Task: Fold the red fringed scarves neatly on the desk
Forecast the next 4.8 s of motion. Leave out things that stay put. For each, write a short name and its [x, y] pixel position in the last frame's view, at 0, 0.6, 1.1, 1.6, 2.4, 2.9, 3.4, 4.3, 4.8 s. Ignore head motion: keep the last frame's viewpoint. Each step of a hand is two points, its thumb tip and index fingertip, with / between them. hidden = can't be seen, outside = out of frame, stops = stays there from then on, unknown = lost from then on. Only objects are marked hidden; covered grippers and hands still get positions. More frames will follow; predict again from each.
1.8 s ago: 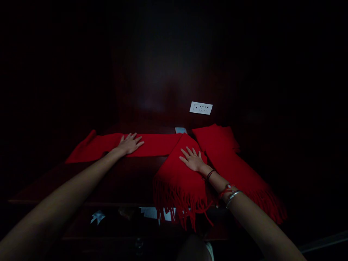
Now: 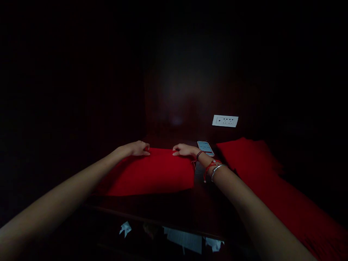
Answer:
red fringed scarf: [155, 170] [163, 166] [165, 162] [184, 169] [198, 158] [202, 167] stops
left hand: [152, 156]/[150, 152] [156, 134]/[154, 136] [144, 117]/[139, 119] [146, 119]/[141, 120] [155, 130]/[149, 133] [165, 143]/[159, 147] unknown
right hand: [174, 155]/[173, 155] [193, 169]/[189, 167] [198, 167]/[195, 165] [238, 192]/[231, 187] [272, 145]/[283, 148] [263, 159]/[269, 161] [266, 148]/[274, 151] [247, 170]/[246, 161] [227, 177]/[223, 166]

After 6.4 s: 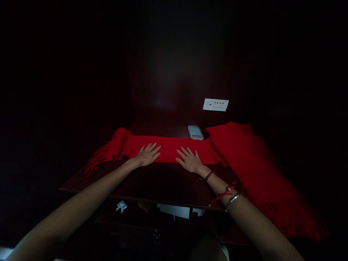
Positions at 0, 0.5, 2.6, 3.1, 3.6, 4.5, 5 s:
red fringed scarf: [169, 149] hidden [189, 153] [192, 154] [196, 154] [184, 158] [186, 152]

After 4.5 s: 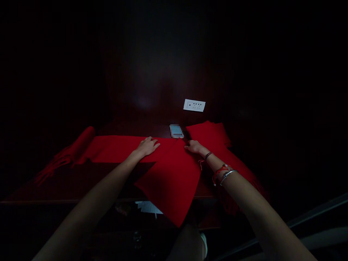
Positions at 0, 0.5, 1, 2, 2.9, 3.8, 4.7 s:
red fringed scarf: [166, 156] [167, 150] [173, 148] [171, 148] [170, 148] [159, 147] [172, 147]
left hand: [160, 144]/[157, 142] [166, 164]/[163, 160] [175, 160]/[174, 156] [171, 155]/[166, 154] [166, 148]/[163, 146] [106, 144]/[94, 139] [172, 146]/[168, 140]
right hand: [185, 147]/[187, 146] [190, 138]/[190, 138] [200, 134]/[198, 129] [177, 149]/[173, 145] [175, 154]/[175, 146] [159, 156]/[159, 148] [194, 136]/[195, 136]

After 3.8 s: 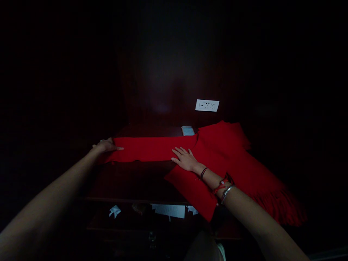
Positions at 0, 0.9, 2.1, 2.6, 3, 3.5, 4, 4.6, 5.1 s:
red fringed scarf: [171, 149] [185, 149] [193, 144] [187, 150] [188, 148] [189, 148] [182, 146] [171, 145] [168, 145]
left hand: [123, 146]/[113, 142] [184, 148]/[180, 142] [189, 147]/[186, 144] [179, 158]/[176, 153] [187, 158]/[185, 150] [186, 157]/[186, 148] [176, 154]/[176, 146] [130, 155]/[133, 147] [134, 144]/[129, 145]
right hand: [171, 159]/[171, 150] [207, 137]/[208, 138] [201, 166]/[201, 166] [202, 144]/[205, 142] [212, 134]/[214, 134] [204, 133]/[204, 126] [190, 137]/[190, 129] [176, 154]/[173, 148] [172, 151]/[173, 150]

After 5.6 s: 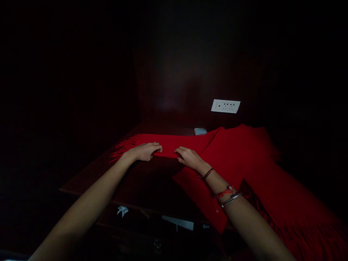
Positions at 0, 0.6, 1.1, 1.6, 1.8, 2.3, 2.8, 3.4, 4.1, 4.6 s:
right hand: [179, 158]/[174, 153] [176, 156]/[174, 155] [177, 154]/[175, 154] [176, 155]/[175, 156] [175, 153]/[174, 153] [175, 155]/[174, 155] [174, 158]/[174, 159] [173, 158]/[173, 159] [159, 152]/[155, 149] [159, 152]/[157, 152]

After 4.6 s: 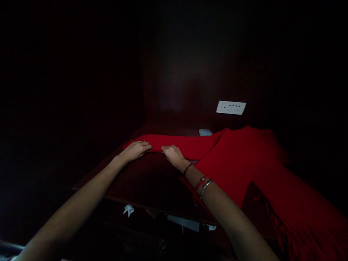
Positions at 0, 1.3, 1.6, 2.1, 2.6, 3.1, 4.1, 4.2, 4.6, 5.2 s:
left hand: [148, 150]/[150, 150] [147, 147]/[149, 142] [148, 154]/[152, 148] [158, 143]/[160, 138] [156, 143]/[156, 138] [152, 140]/[151, 137] [163, 142]/[162, 138] [162, 145]/[160, 140] [168, 144]/[166, 137] [183, 149]/[180, 142]
right hand: [165, 153]/[163, 153] [157, 158]/[156, 157] [157, 161]/[157, 151] [165, 158]/[167, 148] [172, 148]/[173, 143] unknown

